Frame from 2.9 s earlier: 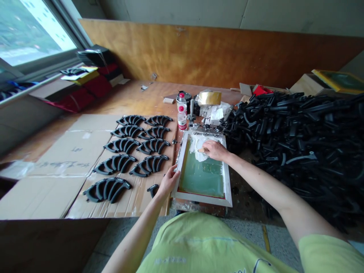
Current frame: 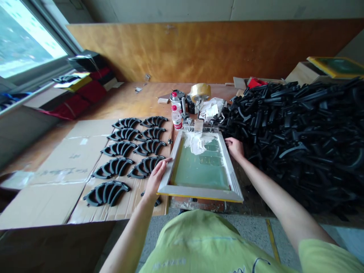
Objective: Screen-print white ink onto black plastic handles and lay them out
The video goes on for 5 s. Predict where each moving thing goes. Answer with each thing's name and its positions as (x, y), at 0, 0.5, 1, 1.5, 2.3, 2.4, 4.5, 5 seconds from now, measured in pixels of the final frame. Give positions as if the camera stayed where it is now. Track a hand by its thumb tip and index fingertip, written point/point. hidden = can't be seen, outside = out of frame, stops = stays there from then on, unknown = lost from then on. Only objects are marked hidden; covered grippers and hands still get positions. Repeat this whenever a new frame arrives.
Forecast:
yellow-edged screen-printing frame: (200, 163) (199, 163) (200, 163) (201, 157) (208, 127) stops
small wooden squeegee: (198, 125) (198, 144) (198, 154) (204, 119) stops
left hand: (166, 163)/(171, 159) (175, 171)/(174, 166) (175, 171)/(175, 167) (163, 152)/(170, 151) (177, 178)/(179, 181) (178, 181)/(179, 183) unknown
right hand: (224, 140)/(219, 138) (199, 146)/(198, 147) (199, 154)/(198, 154) (228, 125)/(227, 120) (185, 191)/(182, 184) (196, 183)/(193, 176) unknown

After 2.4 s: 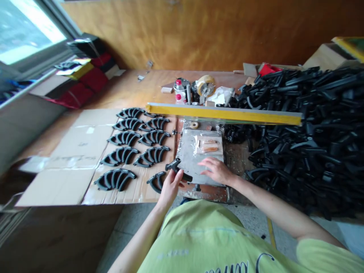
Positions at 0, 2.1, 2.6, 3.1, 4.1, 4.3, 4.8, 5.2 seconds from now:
black plastic handle: (179, 171) hidden hidden (186, 171) (184, 173) (183, 174) (184, 173) (186, 172)
white wiping cloth: hidden hidden hidden hidden (206, 174) (197, 170) (230, 154) (222, 98)

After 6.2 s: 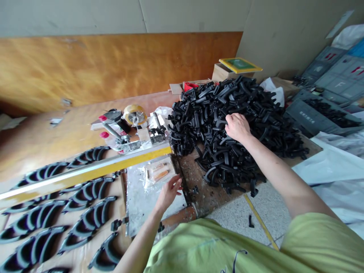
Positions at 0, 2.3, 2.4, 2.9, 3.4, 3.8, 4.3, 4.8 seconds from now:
black plastic handle: (176, 183) (158, 170) stops
left hand: (181, 179)/(180, 175) (218, 177)/(226, 178) (215, 177)/(221, 178) (212, 171)/(214, 168) (212, 168)/(210, 174) (226, 140)/(221, 133) (227, 130)/(226, 117) (219, 170)/(217, 157)
right hand: (226, 126)/(225, 125) (227, 163)/(236, 152) (222, 161)/(228, 148) (250, 160)/(249, 154) (242, 158)/(241, 150) (244, 118)/(253, 106) (237, 108)/(237, 99) (250, 171)/(253, 161)

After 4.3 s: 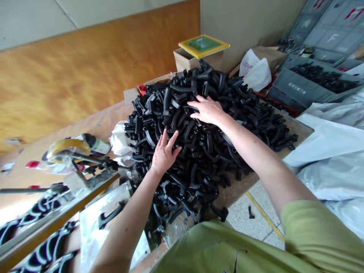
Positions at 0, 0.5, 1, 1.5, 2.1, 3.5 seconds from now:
left hand: (181, 148)/(177, 132) (181, 202)/(176, 186) (191, 223)/(187, 204) (201, 220)/(202, 204) (191, 234)/(191, 219) outside
right hand: (189, 115)/(188, 102) (225, 188)/(226, 175) (216, 213)/(217, 204) (209, 206)/(208, 202) (158, 210)/(148, 204) outside

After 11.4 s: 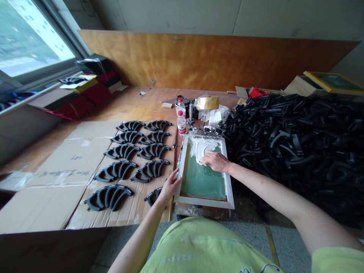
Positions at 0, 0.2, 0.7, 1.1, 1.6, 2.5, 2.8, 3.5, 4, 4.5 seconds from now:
yellow-edged screen-printing frame: (205, 170) (205, 170) (209, 170) (223, 136) (220, 135) (220, 135) (223, 137) (206, 170) stops
small wooden squeegee: (204, 160) (204, 152) (213, 126) (213, 126) (213, 126) (213, 126) (213, 126) (207, 138) (209, 161) (207, 139)
black plastic handle: hidden hidden hidden (208, 158) (159, 194) (145, 200) stops
left hand: (182, 177)/(179, 169) (182, 177)/(179, 169) (178, 168)/(178, 162) (172, 130)/(181, 133) (163, 193)/(168, 197) (163, 163)/(162, 171) (167, 127)/(182, 135) (181, 175)/(178, 168) (181, 175)/(179, 169) (179, 172)/(177, 165)
right hand: (207, 160)/(204, 162) (206, 156)/(204, 158) (210, 134)/(208, 123) (216, 156)/(215, 150) (220, 164)/(216, 163) (209, 155)/(215, 152) (202, 165)/(199, 157) (205, 139)/(204, 130) (209, 159)/(208, 159) (204, 143)/(201, 132)

